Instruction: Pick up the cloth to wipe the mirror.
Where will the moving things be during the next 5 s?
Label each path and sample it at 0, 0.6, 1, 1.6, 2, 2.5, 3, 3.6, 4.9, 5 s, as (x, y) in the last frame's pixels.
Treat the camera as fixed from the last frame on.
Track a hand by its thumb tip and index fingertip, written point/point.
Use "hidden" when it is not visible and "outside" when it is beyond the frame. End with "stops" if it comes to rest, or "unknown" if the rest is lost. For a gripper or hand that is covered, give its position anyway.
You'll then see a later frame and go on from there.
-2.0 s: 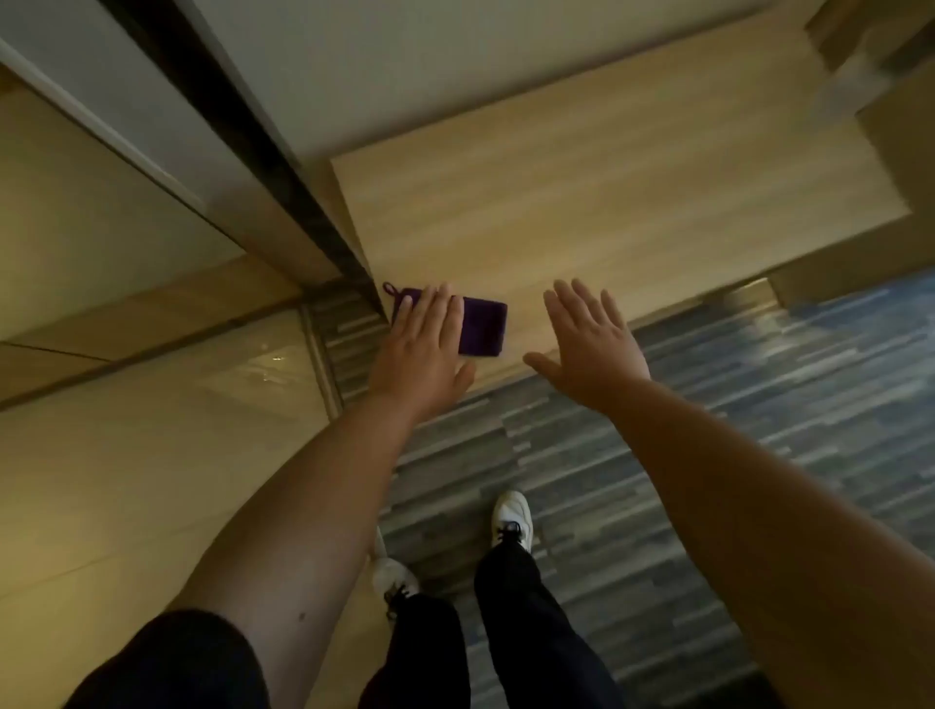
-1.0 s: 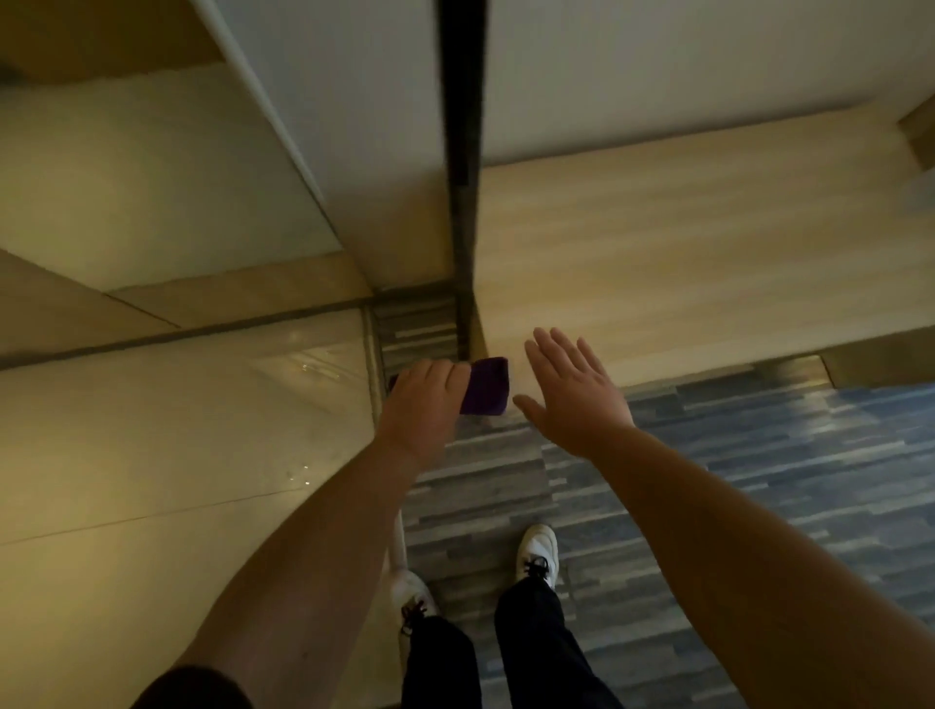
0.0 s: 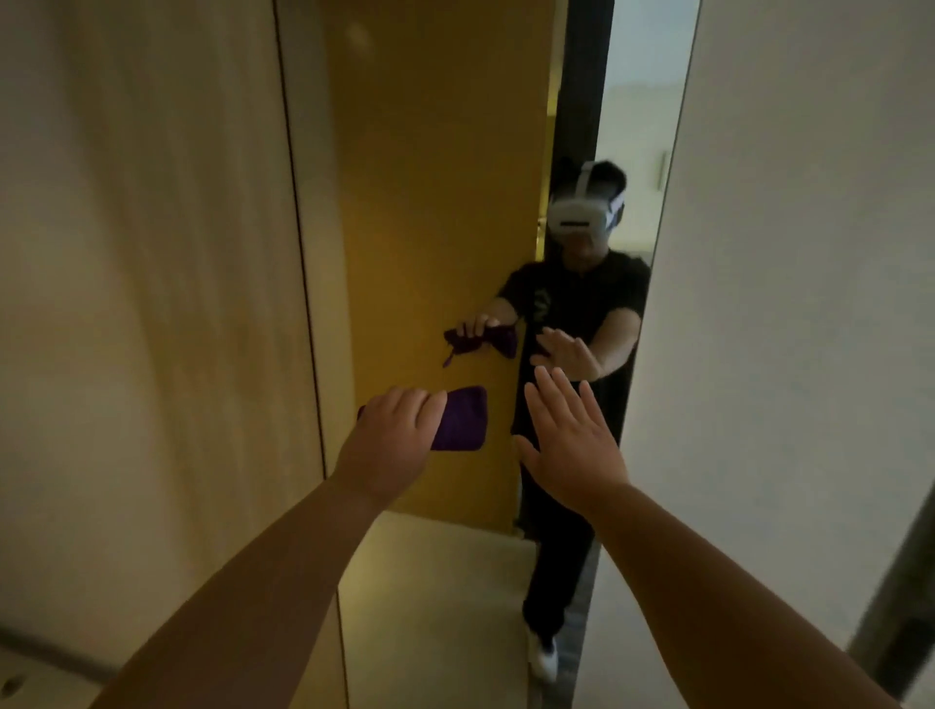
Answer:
purple cloth: (441, 420) (398, 176) (373, 20) outside (358, 187) outside (434, 126) (448, 17) outside outside
left hand: (426, 419)/(431, 395) (373, 180)/(387, 149) (361, 11)/outside outside (374, 207)/(367, 153) (392, 4)/outside (454, 154)/(453, 88) (455, 31)/outside outside outside
right hand: (512, 429)/(528, 372) (457, 167)/(476, 131) (451, 117)/(474, 70) (458, 121)/(480, 71) (465, 125)/(477, 73) (516, 90)/(528, 47) (528, 87)/(541, 40) (610, 67)/(636, 15) (691, 42)/(698, 43) (699, 48)/(704, 52)

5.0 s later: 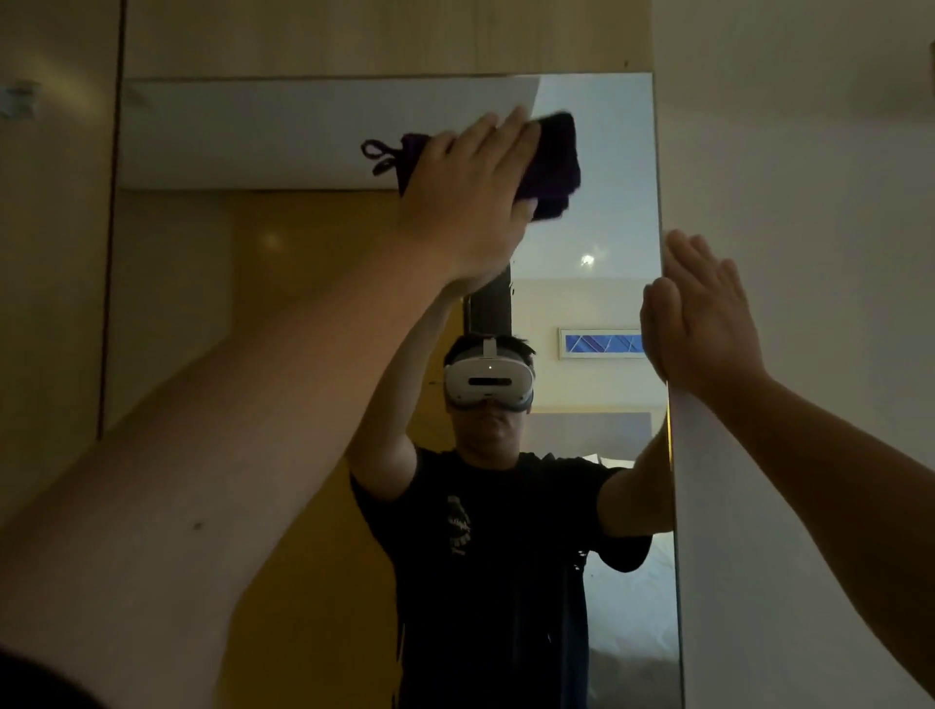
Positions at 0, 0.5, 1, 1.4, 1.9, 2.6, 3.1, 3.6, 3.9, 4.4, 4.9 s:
purple cloth: (494, 171) (493, 444) (552, 119) (583, 468) (504, 509) (103, 519) (175, 639) outside (261, 401) outside (352, 386)
left hand: (529, 195)/(524, 127) (511, 453)/(528, 406) (591, 136)/(578, 68) (613, 501)/(628, 430) (511, 499)/(544, 460) (128, 533)/(116, 477) (213, 686)/(216, 597) outside/(184, 703) (289, 438)/(285, 369) outside (360, 416)/(364, 356)
right hand: (663, 279)/(656, 279) (660, 274)/(648, 265) (699, 306)/(715, 254) (703, 306)/(716, 257) (678, 340)/(681, 299) (275, 595)/(301, 522) (288, 591)/(303, 519) (388, 605)/(415, 525) (463, 578)/(488, 518) (466, 582)/(488, 515) (527, 584)/(551, 508)

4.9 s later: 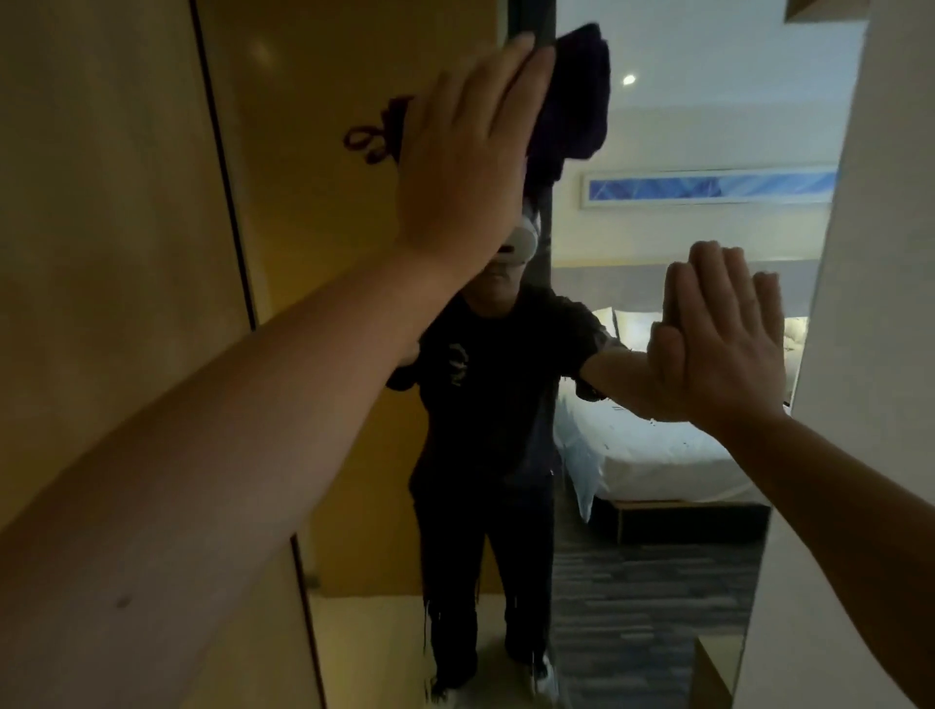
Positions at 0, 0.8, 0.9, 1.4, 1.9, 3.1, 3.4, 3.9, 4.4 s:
purple cloth: (504, 111) (540, 488) (563, 364) (630, 317) (626, 520) (689, 573) (569, 618) (352, 590) (375, 635)
left hand: (512, 150)/(520, 69) (544, 481)/(568, 452) (559, 371)/(582, 325) (656, 345)/(666, 275) (643, 514)/(655, 490) (703, 587)/(725, 556) (573, 609)/(595, 576) (350, 584)/(378, 550) (398, 657)/(395, 583)
right hand: (669, 322)/(692, 257) (684, 319)/(698, 258) (728, 312)/(755, 244) (764, 319)/(778, 262) (767, 320)/(780, 260) (859, 333)/(892, 279) (719, 501)/(723, 435) (526, 609)/(531, 538) (520, 580)/(532, 529)

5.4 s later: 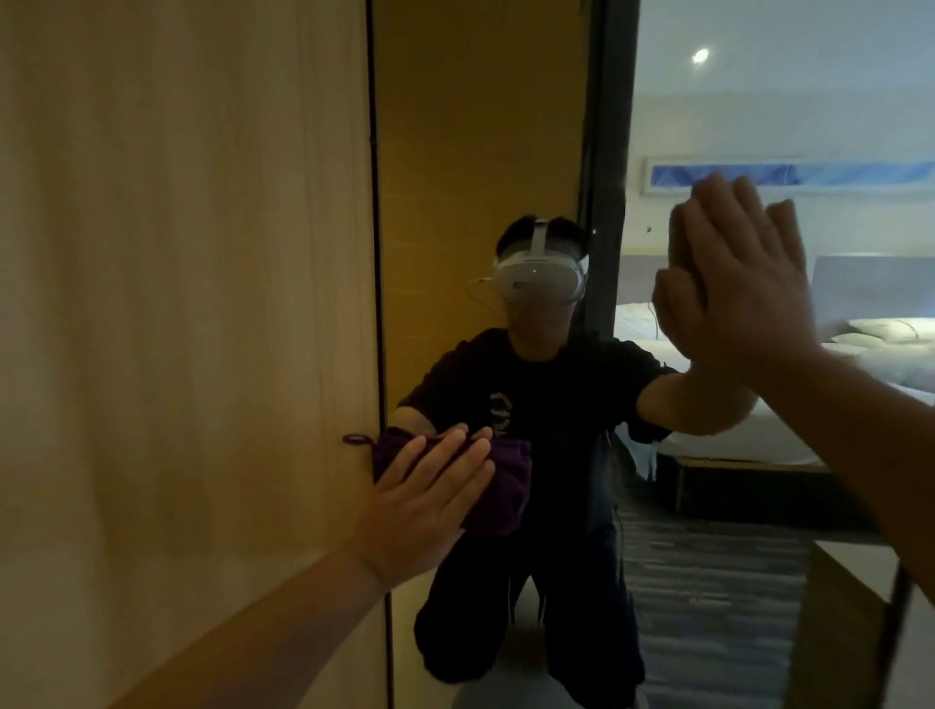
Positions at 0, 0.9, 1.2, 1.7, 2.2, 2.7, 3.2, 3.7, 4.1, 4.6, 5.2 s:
purple cloth: (453, 481) (583, 410) (565, 532) (679, 18) (665, 453) (719, 300) (856, 232) (823, 549) (712, 578) (465, 478) (451, 688)
left hand: (466, 500)/(486, 454) (599, 445)/(621, 380) (579, 543)/(604, 510) (688, 54)/outside (675, 483)/(712, 430) (727, 315)/(750, 266) (886, 277)/(911, 191) (842, 554)/(855, 524) (717, 587)/(743, 551) (467, 491)/(480, 446) (454, 695)/(482, 661)
right hand: (676, 260)/(695, 196) (757, 271)/(787, 206) (755, 268)/(786, 200) (838, 289)/(876, 228) (853, 298)/(874, 237) outside outside outside outside (592, 557)/(601, 496) (595, 546)/(606, 495)

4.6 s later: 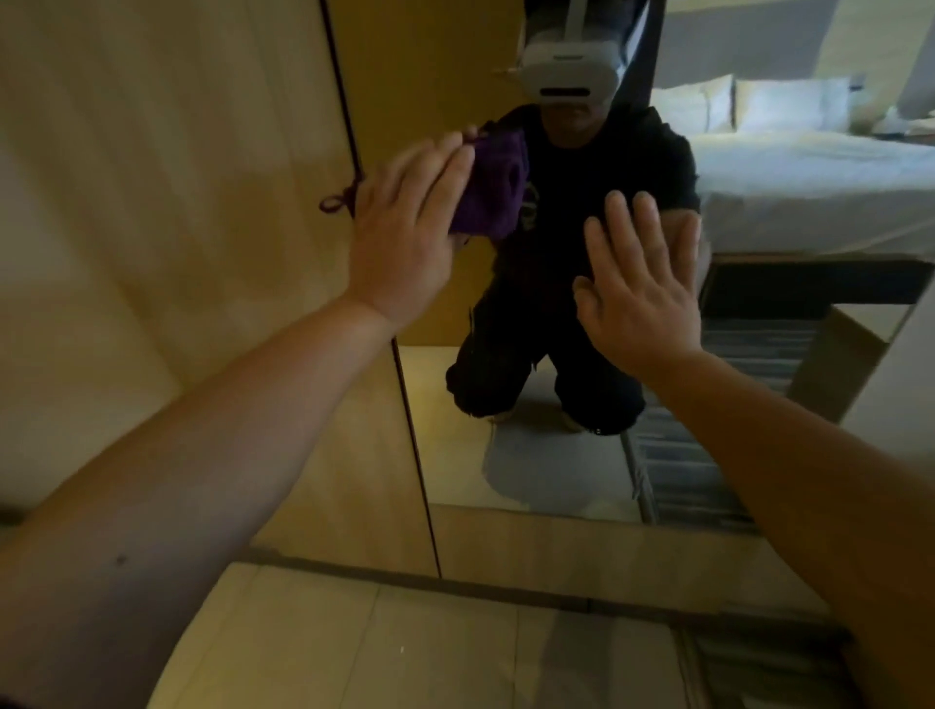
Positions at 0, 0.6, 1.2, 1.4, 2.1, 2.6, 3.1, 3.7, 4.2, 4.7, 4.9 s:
purple cloth: (446, 190) (458, 409) (500, 310) (551, 255) (521, 483) (634, 308) (563, 498) (736, 238) (627, 488) (854, 159) (814, 297)
left hand: (450, 207)/(459, 148) (462, 416)/(484, 387) (496, 303)/(499, 270) (569, 263)/(593, 231) (529, 495)/(557, 477) (645, 329)/(676, 295) (563, 519)/(597, 503) (749, 259)/(791, 222) (634, 508)/(665, 496) (870, 183)/(921, 129) (827, 329)/(873, 282)
right hand: (586, 281)/(600, 217) (590, 270)/(605, 211) (622, 278)/(639, 211) (661, 272)/(684, 212) (666, 274)/(690, 212) (708, 320)/(750, 266) (722, 319)/(749, 262) (806, 331)/(865, 275) (812, 330)/(863, 275) outside (927, 303)/outside

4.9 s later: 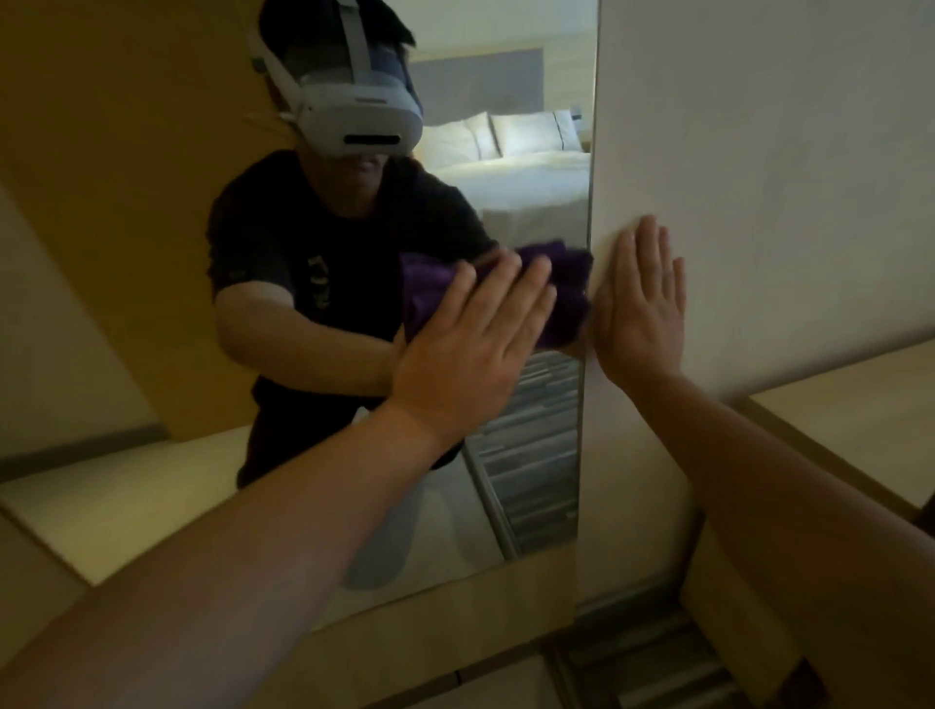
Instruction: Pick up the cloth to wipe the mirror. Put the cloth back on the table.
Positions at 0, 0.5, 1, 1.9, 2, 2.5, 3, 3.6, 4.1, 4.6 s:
purple cloth: (498, 303) (480, 567) (248, 613) (241, 679) (253, 688) outside hidden hidden hidden outside
left hand: (520, 333)/(540, 277) (487, 603)/(513, 570) (267, 615)/(289, 576) (246, 692)/(278, 655) outside/(286, 671) outside/(189, 700) unknown
right hand: (605, 283)/(631, 231) (606, 284)/(632, 224) (351, 508)/(339, 446) (353, 489)/(328, 439) (354, 494)/(330, 439) (187, 701)/(223, 595) unknown

